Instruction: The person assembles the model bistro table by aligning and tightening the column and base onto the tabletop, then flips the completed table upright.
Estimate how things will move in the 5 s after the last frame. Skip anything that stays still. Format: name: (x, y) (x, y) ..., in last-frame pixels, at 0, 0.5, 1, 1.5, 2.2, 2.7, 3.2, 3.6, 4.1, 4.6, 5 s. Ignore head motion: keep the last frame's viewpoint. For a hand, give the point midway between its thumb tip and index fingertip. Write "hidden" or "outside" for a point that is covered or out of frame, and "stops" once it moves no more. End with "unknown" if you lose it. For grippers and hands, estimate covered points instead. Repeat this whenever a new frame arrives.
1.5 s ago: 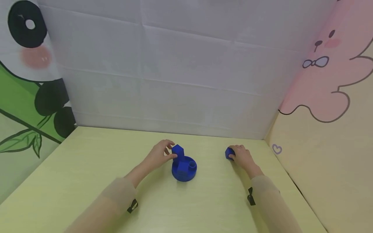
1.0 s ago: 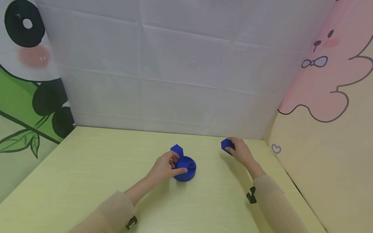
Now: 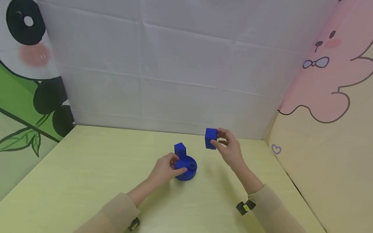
blue square table leg: (211, 138) (203, 148) (198, 155) (195, 157) (196, 158) (194, 160) (195, 160) (196, 161) stops
left hand: (178, 165) (173, 160) stops
right hand: (208, 136) (202, 146) (196, 154) (192, 157) (191, 155) (192, 153) (192, 153) (193, 158) (193, 163) (194, 159) (193, 159)

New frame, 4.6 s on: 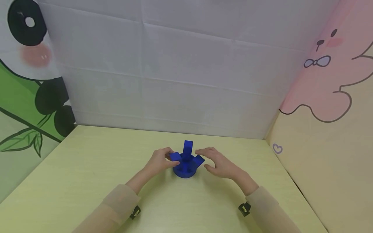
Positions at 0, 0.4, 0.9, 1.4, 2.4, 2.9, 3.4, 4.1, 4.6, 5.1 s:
right hand: (195, 159) (194, 159) (191, 162) (189, 163) (187, 160) (185, 158) (187, 155) (186, 157) (187, 156) (190, 156)

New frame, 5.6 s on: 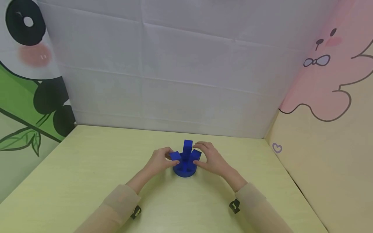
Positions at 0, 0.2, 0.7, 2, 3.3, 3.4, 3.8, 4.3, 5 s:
blue round model tabletop with legs: (185, 165) (185, 165) (185, 165) (184, 165) (185, 165) (185, 165) (186, 163) (188, 159) (192, 156)
blue square table leg: (195, 157) (195, 158) (195, 159) (196, 162) (197, 162) (197, 162) (199, 158) (201, 156) (205, 144)
left hand: (172, 158) (172, 159) (172, 158) (172, 158) (172, 159) (172, 158) (176, 152) (183, 142) (182, 140)
right hand: (188, 154) (189, 155) (190, 155) (192, 160) (192, 160) (192, 160) (196, 157) (195, 156) (191, 160)

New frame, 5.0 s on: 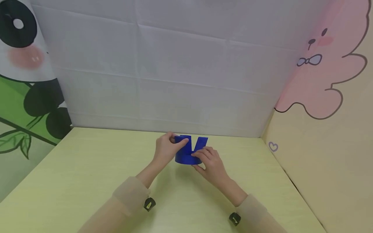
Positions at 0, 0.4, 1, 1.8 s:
left hand: (178, 140) (176, 144) (175, 163) (172, 156)
right hand: (187, 160) (191, 157) (194, 153) (186, 155)

